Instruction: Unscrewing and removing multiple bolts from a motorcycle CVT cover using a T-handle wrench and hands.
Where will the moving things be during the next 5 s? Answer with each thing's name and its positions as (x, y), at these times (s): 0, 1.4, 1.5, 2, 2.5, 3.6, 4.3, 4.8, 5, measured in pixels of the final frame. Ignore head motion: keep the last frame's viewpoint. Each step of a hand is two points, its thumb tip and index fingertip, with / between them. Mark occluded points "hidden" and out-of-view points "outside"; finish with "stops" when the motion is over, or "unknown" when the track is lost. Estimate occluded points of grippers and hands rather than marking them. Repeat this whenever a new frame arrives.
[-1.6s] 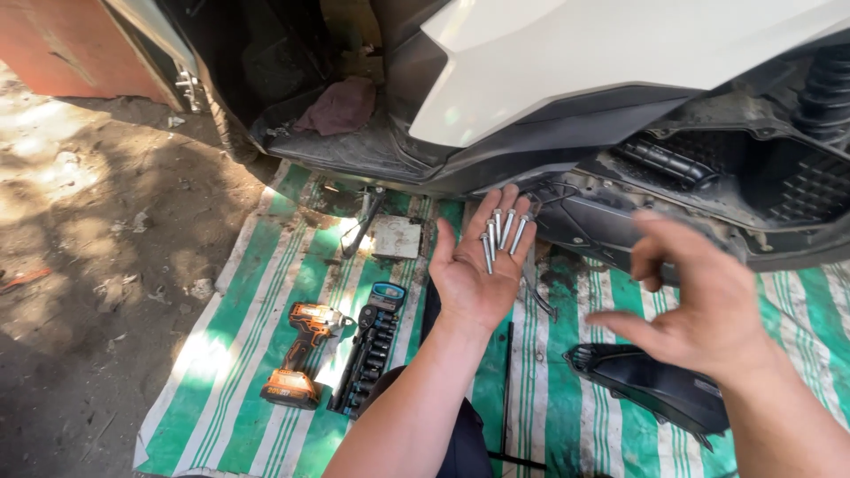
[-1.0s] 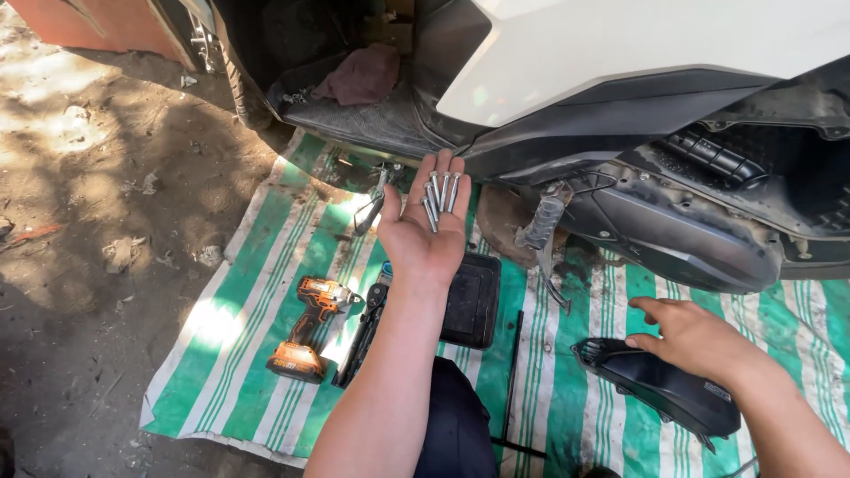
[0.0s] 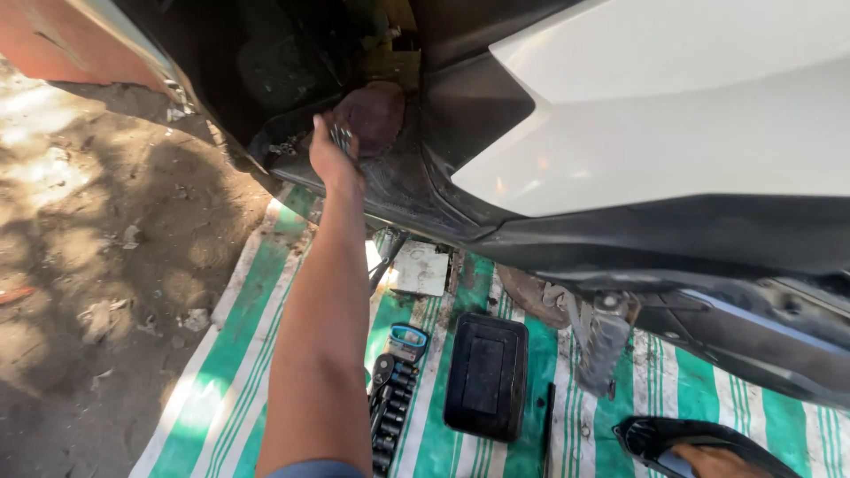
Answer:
bunch of short silver bolts: (341, 138) (429, 158) stops
black T-handle wrench: (547, 436) (547, 436) (547, 436) (548, 381) (621, 469) (644, 444) (644, 435) stops
left hand: (313, 112)/(329, 113) outside/(682, 461) outside outside (665, 416)/(622, 397) (684, 391)/(666, 377) (688, 385)/(671, 379) (684, 380)/(665, 367) (687, 379)/(665, 370)
right hand: (669, 475)/(663, 435) outside/(642, 466) outside/(606, 477) outside outside outside outside/(657, 475) (673, 476)/(658, 463) (676, 477)/(659, 465)

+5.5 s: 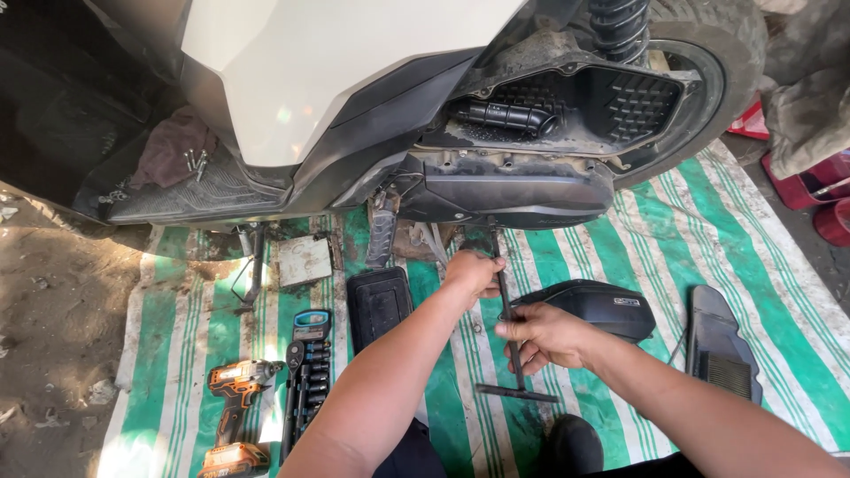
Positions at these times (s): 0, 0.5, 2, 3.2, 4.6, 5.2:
left hand: (503, 258)/(492, 263) (506, 307)/(492, 311) (495, 260)/(487, 246) (494, 272)/(487, 257) (499, 273)/(486, 260) (500, 284)/(489, 269)
right hand: (497, 327)/(501, 332) (506, 323)/(505, 342) (498, 313)/(492, 315) (501, 325)/(496, 326) (488, 313)/(482, 310) (492, 326)/(488, 324)

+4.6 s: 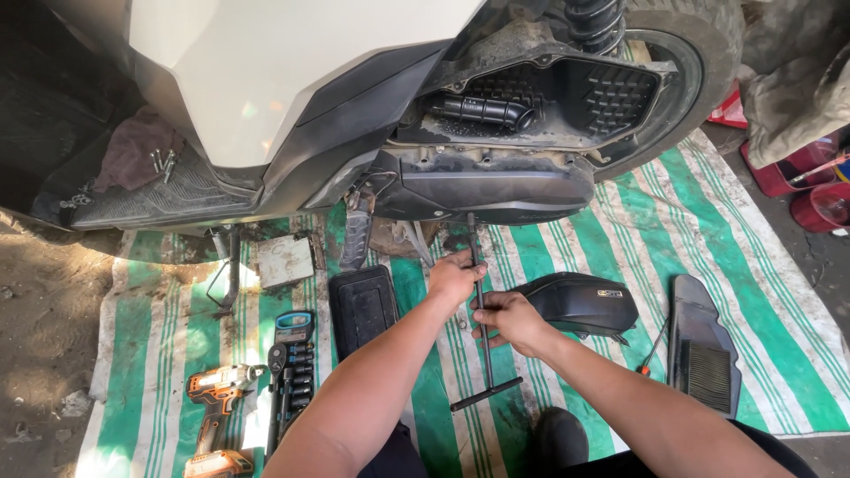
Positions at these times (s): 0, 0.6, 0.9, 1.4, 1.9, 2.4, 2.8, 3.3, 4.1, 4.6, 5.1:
black T-handle wrench: (481, 305) (485, 312) (485, 310) (488, 324) (595, 310) (611, 236) (604, 232) (602, 232) (624, 240) (608, 233) (439, 196)
long silver bolt: hidden hidden hidden (467, 214) (503, 303) (506, 359) (500, 352) (499, 353) (490, 315) (472, 289) (349, 259)
long silver bolt: hidden hidden hidden hidden hidden hidden hidden hidden hidden (545, 223) (412, 261)
left hand: (487, 270)/(474, 257) (488, 282)/(478, 266) (487, 269)/(473, 265) (468, 222)/(466, 227) (502, 293)/(501, 293) (519, 298)/(516, 314) (508, 288)/(506, 301) (505, 290)/(503, 303) (490, 282)/(494, 293) (459, 281)/(457, 245) (314, 213)/(354, 219)
right hand: (476, 312)/(471, 309) (481, 325)/(477, 323) (482, 328)/(478, 323) (490, 349)/(486, 345) (588, 323)/(585, 332) (580, 225)/(588, 222) (579, 217)/(587, 215) (579, 217)/(585, 214) (594, 228)/(599, 229) (580, 220)/(569, 210) (413, 219)/(414, 209)

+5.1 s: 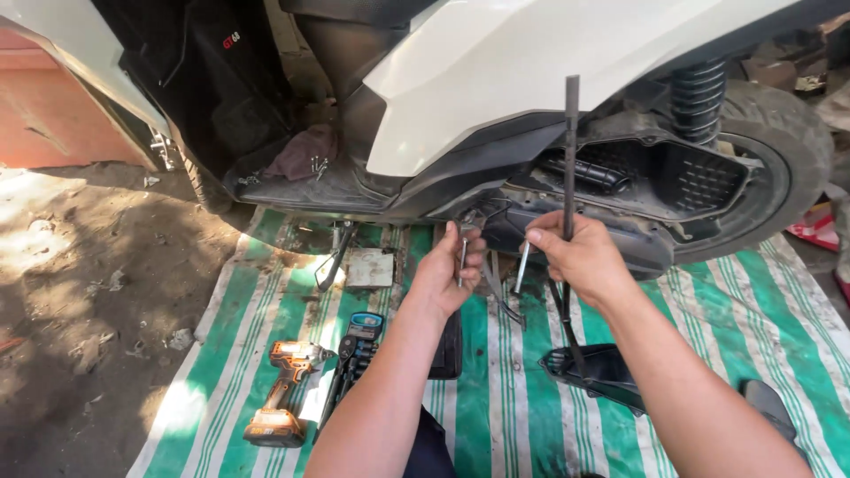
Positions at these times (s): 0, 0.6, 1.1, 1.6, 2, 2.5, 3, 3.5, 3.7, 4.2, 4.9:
black T-handle wrench: (568, 212) (542, 199) (547, 239) (523, 248) (487, 274) (537, 345) (505, 417) (502, 408) stops
long silver bolt: (462, 260) (470, 246) (438, 240) (412, 237) (405, 239) (403, 235) (409, 236) (415, 237) (418, 233) (412, 232) (394, 217)
long silver bolt: (522, 266) (499, 254) (453, 240) (428, 235) (422, 236) (418, 232) (424, 234) (431, 236) (434, 231) (428, 229) (409, 212)
left hand: (448, 219)/(474, 231) (414, 214)/(484, 196) (361, 223)/(443, 185) (332, 219)/(416, 176) (325, 219)/(409, 176) (326, 215)/(408, 177) (333, 215)/(414, 178) (340, 215)/(422, 178) (347, 208)/(425, 176) (337, 213)/(412, 173) (332, 205)/(385, 160)
right hand: (533, 233)/(533, 228) (501, 215)/(502, 215) (502, 293)/(523, 203) (478, 319)/(499, 192) (474, 336)/(474, 215) (514, 346)/(515, 354) (506, 394)/(521, 354) (524, 319)/(537, 254) (574, 362)/(582, 232) (519, 353)/(523, 244) (475, 273)/(473, 231)

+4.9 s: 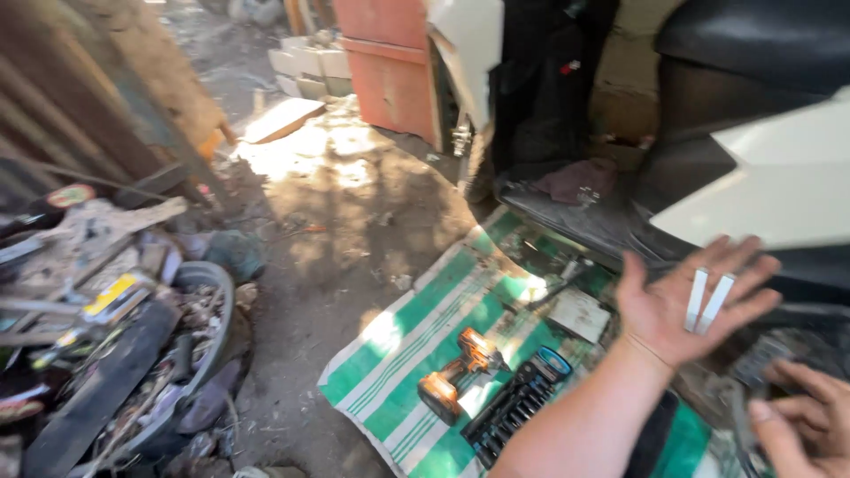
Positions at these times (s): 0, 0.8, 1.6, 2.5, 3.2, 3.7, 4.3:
long silver bolt: (696, 299) (740, 328) (783, 350) (556, 213) (561, 208) stops
long silver bolt: (715, 303) (756, 334) (797, 355) (561, 213) (569, 209) stops
left hand: (627, 253)/(728, 238) (636, 271)/(732, 267) (798, 371)/(797, 375) (546, 224)/(545, 224) (544, 217)/(533, 201) (634, 453)/(626, 439) (673, 473)/(665, 457)
right hand: (763, 417)/(792, 368) (723, 354)/(733, 360) (775, 376)/(777, 381) (682, 375)/(683, 372) (680, 364)/(679, 361) outside/(730, 475) outside

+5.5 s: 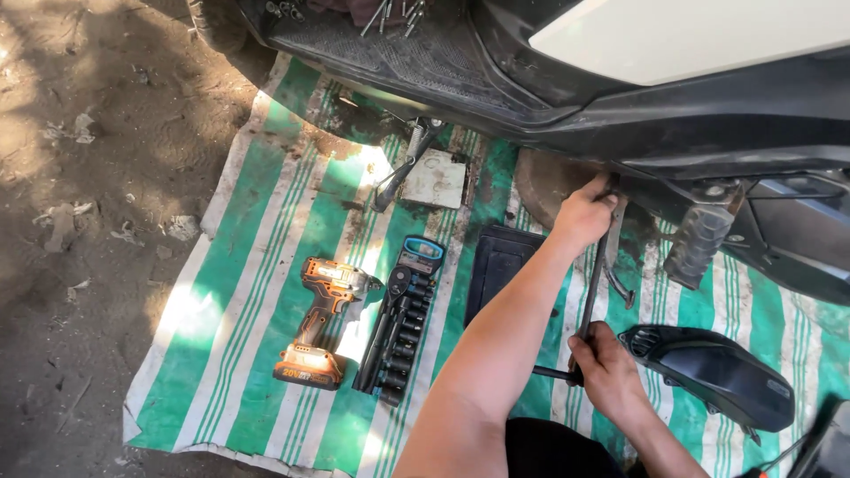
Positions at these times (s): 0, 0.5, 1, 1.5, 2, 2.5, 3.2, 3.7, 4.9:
black T-handle wrench: (594, 285) (586, 275) (590, 288) (577, 299) (576, 288) (578, 289) (575, 292) (579, 282) (585, 274)
left hand: (608, 201)/(611, 177) (602, 194)/(605, 174) (545, 400)/(549, 336) (539, 392)/(516, 364) (527, 366)/(513, 369) (531, 364)/(520, 363) (576, 370)/(534, 352) (471, 241)/(464, 235) (592, 177)/(583, 163)
right hand: (576, 342)/(578, 348) (565, 338)/(572, 346) (557, 328)/(563, 332) (549, 372)/(550, 361) (549, 357)/(571, 389) (553, 356)/(575, 389) (553, 316)/(539, 292) (545, 288)/(546, 282) (570, 293)/(566, 274)

